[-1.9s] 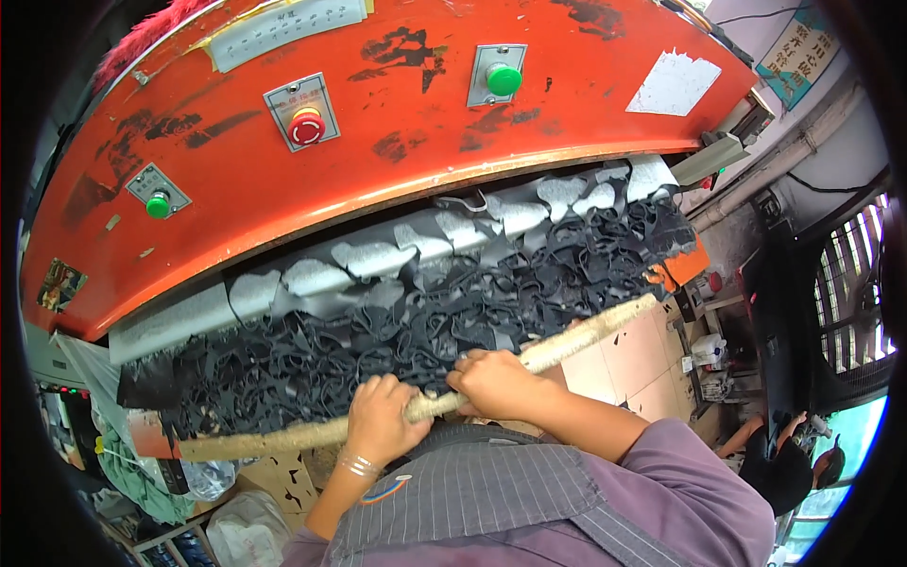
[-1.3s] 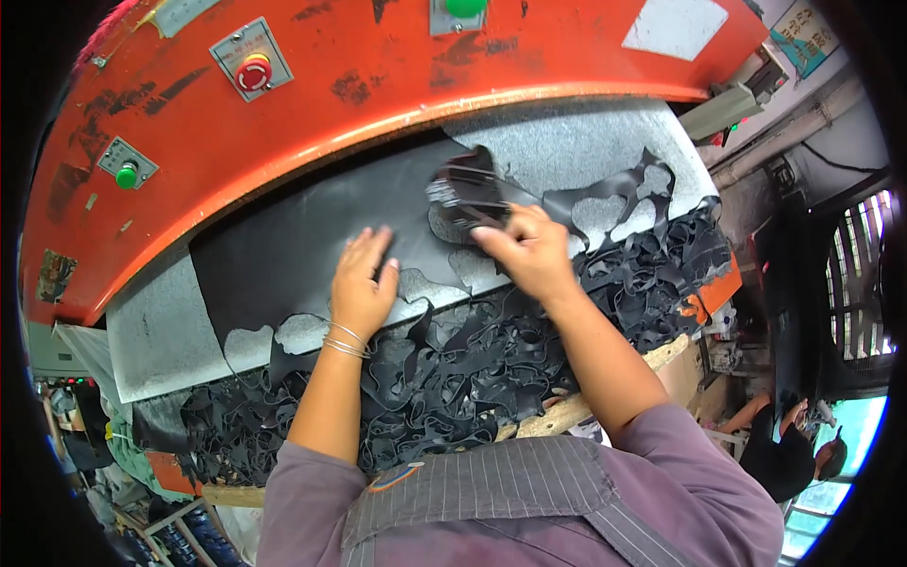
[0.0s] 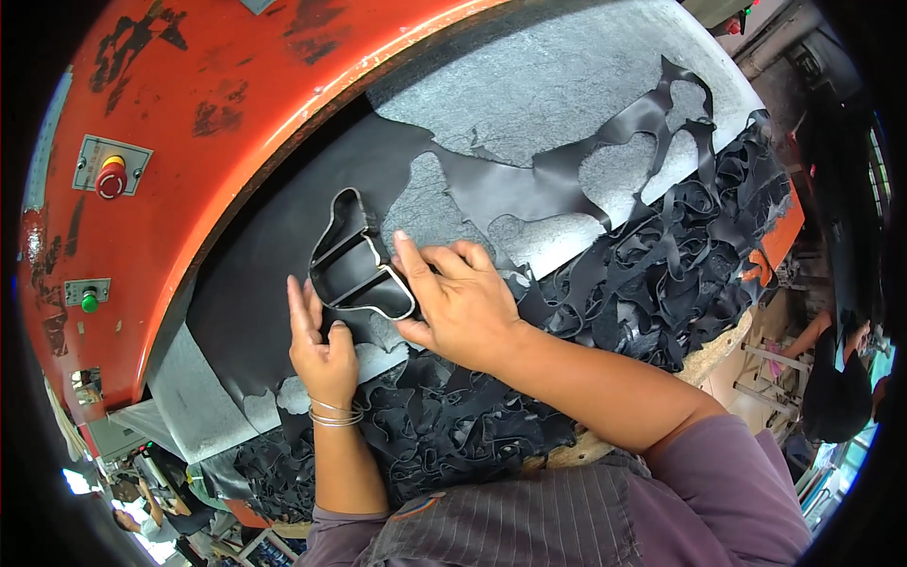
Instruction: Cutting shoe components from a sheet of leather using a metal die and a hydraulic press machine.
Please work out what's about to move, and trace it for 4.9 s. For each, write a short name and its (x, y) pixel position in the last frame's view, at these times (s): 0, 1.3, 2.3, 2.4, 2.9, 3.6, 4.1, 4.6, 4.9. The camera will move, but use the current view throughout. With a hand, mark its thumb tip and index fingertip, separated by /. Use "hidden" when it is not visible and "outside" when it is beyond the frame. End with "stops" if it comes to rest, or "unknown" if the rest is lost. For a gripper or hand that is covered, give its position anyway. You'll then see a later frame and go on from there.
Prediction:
large metal cutting die: (354, 262) hidden (386, 254) (344, 274) (318, 309) (325, 322) stops
sliding press table with wooden handle: (461, 319) (407, 356) (423, 348) (423, 348) (423, 348) (423, 348) (423, 348) (439, 354) (418, 349)
left hand: (332, 326)/(287, 278) (438, 510)/(414, 494) (357, 352)/(338, 322) (345, 347)/(308, 314) (331, 359)/(270, 327) (277, 361)/(239, 338) (249, 471)/(263, 477) (455, 489)/(450, 486) (461, 480)/(459, 480)
right hand: (406, 326)/(401, 235) (485, 506)/(482, 474) (425, 309)/(437, 286) (396, 327)/(409, 303) (374, 352)/(364, 324) (373, 345)/(364, 268) (429, 427)/(440, 375) (502, 487)/(491, 479) (395, 404)/(394, 371)

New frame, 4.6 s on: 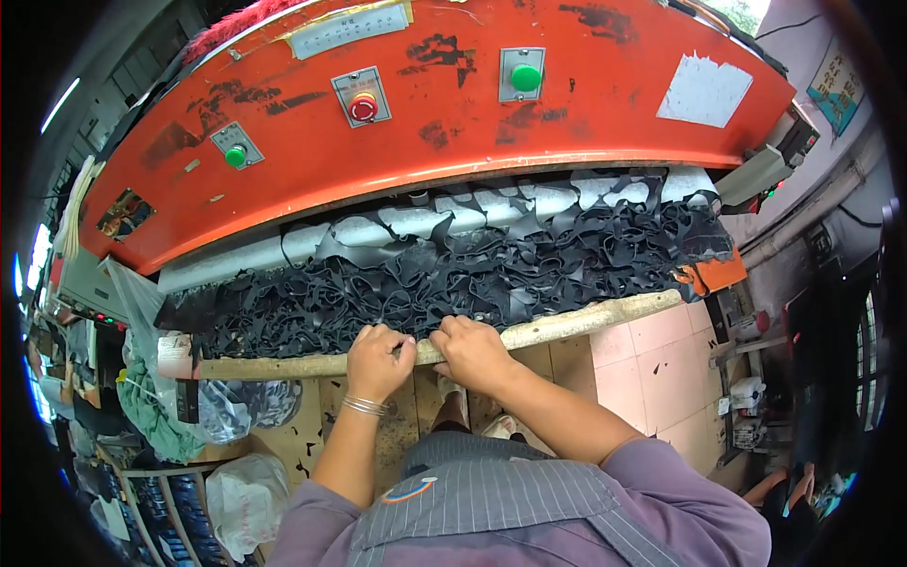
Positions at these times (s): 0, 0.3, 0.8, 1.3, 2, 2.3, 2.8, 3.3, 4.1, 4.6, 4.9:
large metal cutting die: (401, 185) (401, 185) (378, 168) (360, 178) (360, 181) (354, 197) hidden hidden (339, 176) (322, 185) (322, 181)
sliding press table with wooden handle: (439, 269) (429, 257) (381, 245) (381, 245) (381, 245) (381, 245) (381, 245) (399, 288) (403, 296) stops
left hand: (408, 343)/(404, 343) (412, 351)/(409, 353) (337, 267)/(338, 260) (340, 206)/(326, 170) (342, 214)/(328, 172) (333, 211)/(322, 186) (286, 207)/(279, 223) (350, 371)/(341, 352) (318, 238)/(319, 215) (303, 225)/(294, 193) (303, 225)/(296, 194)
right hand: (443, 369)/(441, 347) (412, 247)/(424, 228) (390, 205)/(407, 196) (371, 220)/(390, 178) (368, 221)/(388, 177) (364, 209)/(402, 161) (460, 136)/(506, 111) (365, 376)/(365, 359) (348, 211)/(363, 202) (337, 220)/(340, 209) (338, 220)/(341, 210)

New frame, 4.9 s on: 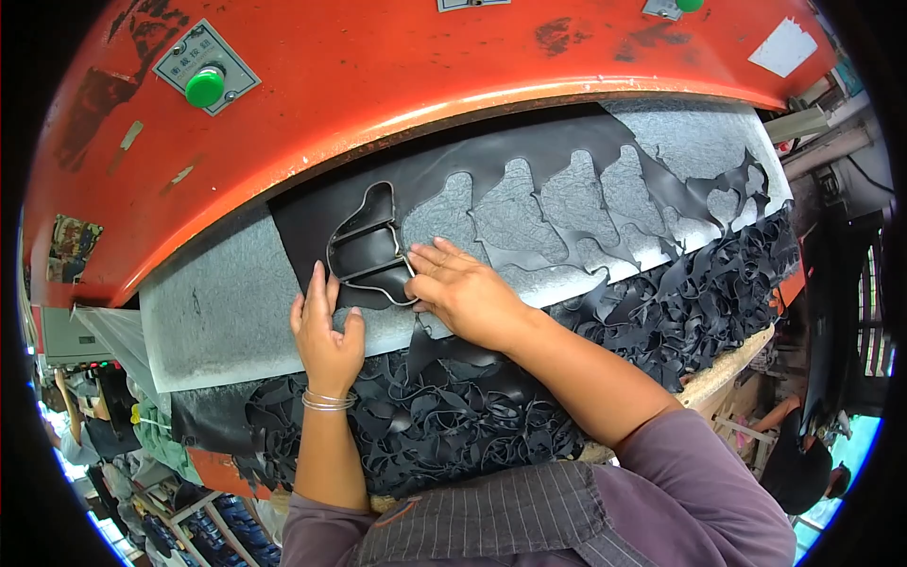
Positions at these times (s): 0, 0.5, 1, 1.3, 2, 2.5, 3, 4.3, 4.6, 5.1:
large metal cutting die: (368, 249) (374, 294) (374, 295) (374, 295) (374, 296) (304, 261) (313, 258) hidden hidden (316, 298)
sliding press table with wooden handle: (496, 326) (496, 326) (496, 326) (488, 323) (466, 333) (466, 333) (466, 333) (466, 333) (495, 330) (473, 319)
left hand: (353, 313)/(318, 265) (317, 298)/(299, 269) (369, 446)/(359, 460) (460, 500)/(450, 496) (358, 366)/(350, 347) (342, 317)/(295, 286) (314, 296)/(273, 260) (294, 358)/(288, 373) (448, 506)/(443, 502) (422, 485)/(417, 471)
right hand: (420, 306)/(420, 289) (574, 192)/(616, 115) (682, 302)/(715, 254) (501, 504)/(499, 485) (430, 331)/(437, 301) (344, 302)/(355, 278) (364, 232)/(342, 181) (757, 121)/(773, 95) (500, 518)/(465, 498) (467, 478)/(449, 466)

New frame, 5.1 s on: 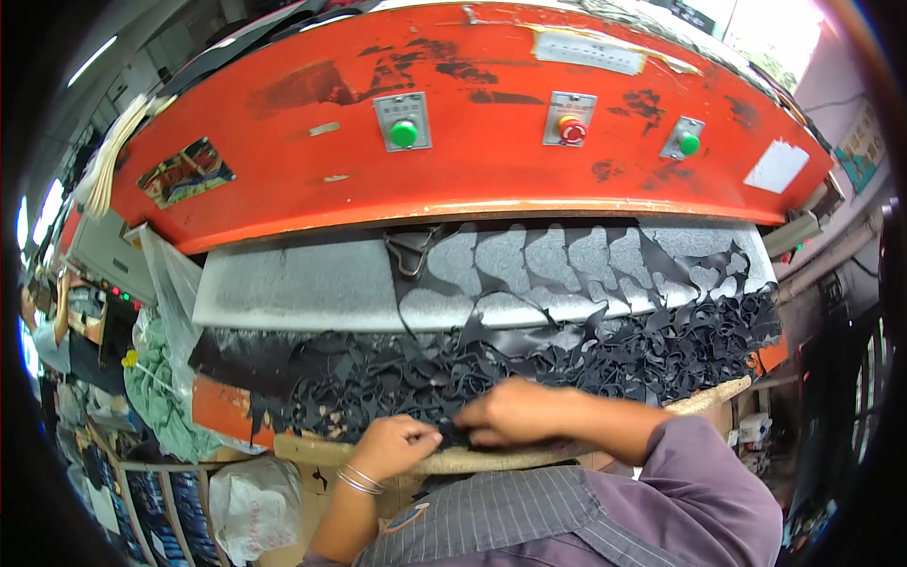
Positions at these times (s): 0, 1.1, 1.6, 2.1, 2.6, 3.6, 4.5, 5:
large metal cutting die: (414, 248) (489, 347) (589, 358) (625, 350) stops
small metal cutting die: (690, 16) (690, 16) (690, 16) outside (689, 132) (646, 251) stops
stack of cut black leather pieces: hidden (472, 355) (542, 406) (475, 420) (458, 413) (483, 400) (412, 186) (571, 431)
sliding press table with wooden handle: (496, 329) (568, 320) (568, 320) (568, 320) (568, 320) (568, 320) (568, 320) (544, 345)
left hand: (431, 431)/(429, 421) (472, 372)/(448, 320) (531, 408)/(511, 395) (475, 431)/(460, 422) (461, 426)/(430, 422) (485, 416)/(458, 401) (398, 209)/(389, 197) (564, 433)/(543, 426)
right hand: (476, 422)/(463, 409) (495, 389)/(483, 342) (595, 396)/(589, 371) outside (664, 135)/(662, 108) (638, 277)/(642, 246) (695, 191)/(707, 180) (631, 435)/(637, 406)

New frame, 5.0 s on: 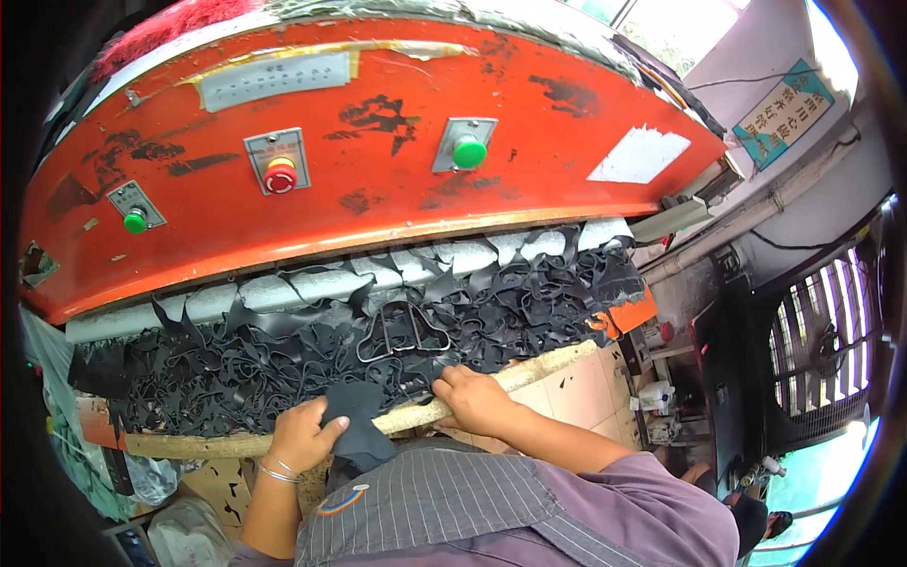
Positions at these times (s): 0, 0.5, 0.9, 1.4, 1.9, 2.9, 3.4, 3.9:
small metal cutting die: (440, 216) (440, 216) (463, 177) (477, 220) (469, 221) hidden hidden hidden
stack of cut black leather pieces: (357, 422) (354, 393) (425, 288) (468, 283) (475, 293) (185, 210) (147, 228) (371, 403)
sliding press table with wooden handle: (361, 329) (375, 308) (374, 322) (374, 322) (374, 322) (374, 322) (374, 322) (384, 303)
left hand: (345, 424)/(327, 416) (346, 393)/(328, 388) (412, 281)/(401, 267) (450, 289)/(438, 275) (466, 290)/(451, 279) (174, 214)/(168, 207) (142, 240)/(140, 221) (363, 405)/(344, 396)
right hand: (441, 425)/(443, 393) (431, 274)/(446, 244) (456, 185)/(460, 179) (486, 233)/(464, 211) (482, 228)/(474, 201) (487, 171)/(506, 163) (469, 183)/(493, 183) (446, 399)/(451, 369)

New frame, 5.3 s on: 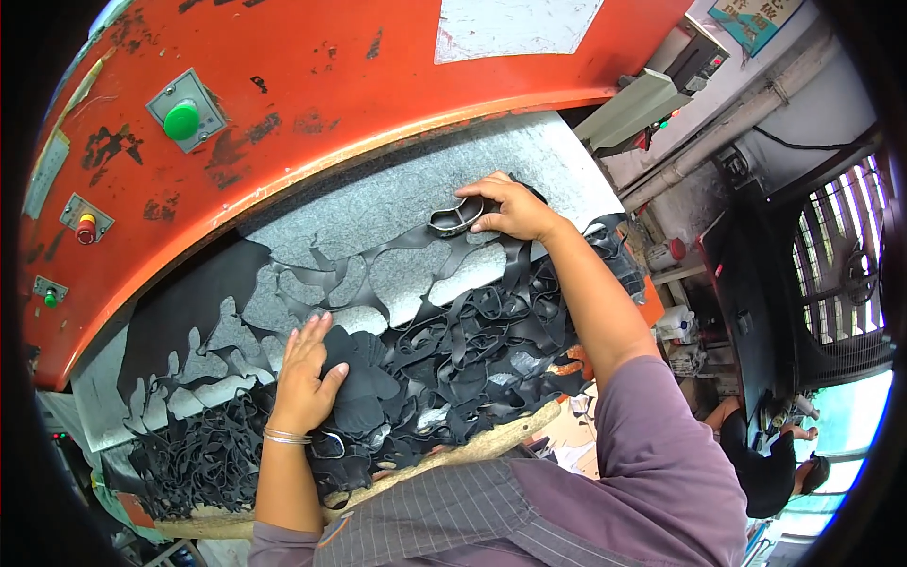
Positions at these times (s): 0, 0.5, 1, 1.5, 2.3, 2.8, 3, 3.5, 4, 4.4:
small metal cutting die: (458, 215) (454, 212) hidden hidden (446, 193) (447, 280) (448, 322) (451, 431) outside outside
stack of cut black leather pieces: (357, 378) (354, 374) (106, 378) (213, 463) (338, 487) (379, 496) (450, 501) (440, 541) outside outside
sliding press table with wooden handle: (383, 329) (383, 329) (383, 329) (383, 329) (348, 320) (331, 341) stops
left hand: (343, 368)/(330, 339) (337, 369)/(325, 348) (99, 395)/(98, 385) (200, 475)/(188, 451) (334, 497)/(326, 481) (382, 512)/(368, 499) (447, 511)/(426, 498) (453, 546)/(434, 537) outside outside
right hand: (474, 234)/(456, 194) (473, 232)/(455, 185) (309, 288)/(312, 218) (335, 456)/(340, 416) (416, 485)/(406, 457) (433, 242)/(456, 215) (590, 188)/(590, 173) (468, 430)/(437, 400) outside outside

